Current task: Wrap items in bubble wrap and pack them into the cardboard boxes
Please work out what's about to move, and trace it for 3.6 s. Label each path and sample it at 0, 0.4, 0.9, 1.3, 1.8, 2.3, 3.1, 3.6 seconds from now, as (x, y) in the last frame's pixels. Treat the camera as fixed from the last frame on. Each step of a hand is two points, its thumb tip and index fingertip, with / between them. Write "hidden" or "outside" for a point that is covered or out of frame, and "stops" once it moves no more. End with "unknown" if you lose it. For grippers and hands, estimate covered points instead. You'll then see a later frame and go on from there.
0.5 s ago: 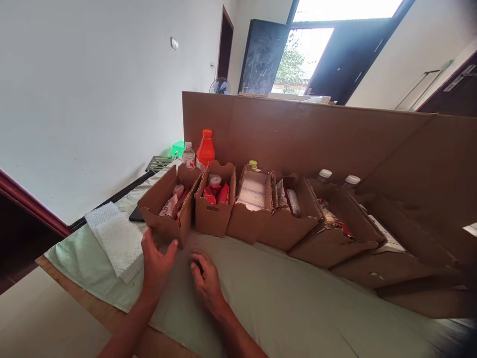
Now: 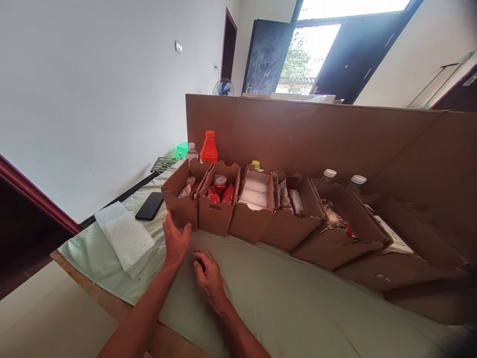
bubble wrap sheet: (128, 239) (128, 239) (128, 239) (118, 236) (125, 240) (126, 243) (114, 244) (132, 253)
left hand: (187, 223)/(171, 210) (177, 293)/(180, 277) (128, 267)/(128, 257) (111, 259)/(114, 259) (114, 268)/(115, 256) (107, 264)/(115, 260) (110, 273)/(113, 270) (139, 269)/(136, 265)
right hand: (196, 264)/(188, 257) (196, 262)/(188, 258) (195, 261)/(188, 259) (195, 260)/(188, 259) (190, 256)/(190, 257) (191, 255)/(192, 250) (191, 260)/(187, 261) (196, 304)/(189, 296)

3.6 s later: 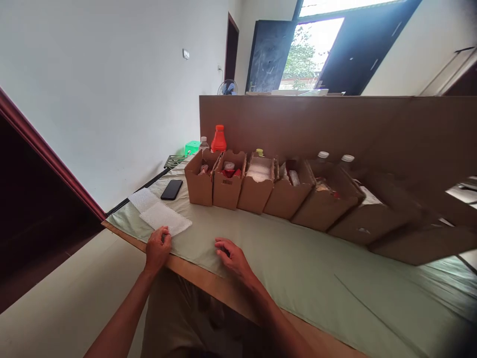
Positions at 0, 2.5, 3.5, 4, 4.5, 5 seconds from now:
left hand: (172, 230)/(169, 228) (171, 238)/(172, 232) stops
right hand: (218, 250)/(212, 246) (299, 237)/(290, 231) (292, 237)/(285, 230) (413, 305)/(395, 303) (341, 300)/(333, 297) (337, 298)/(330, 296)

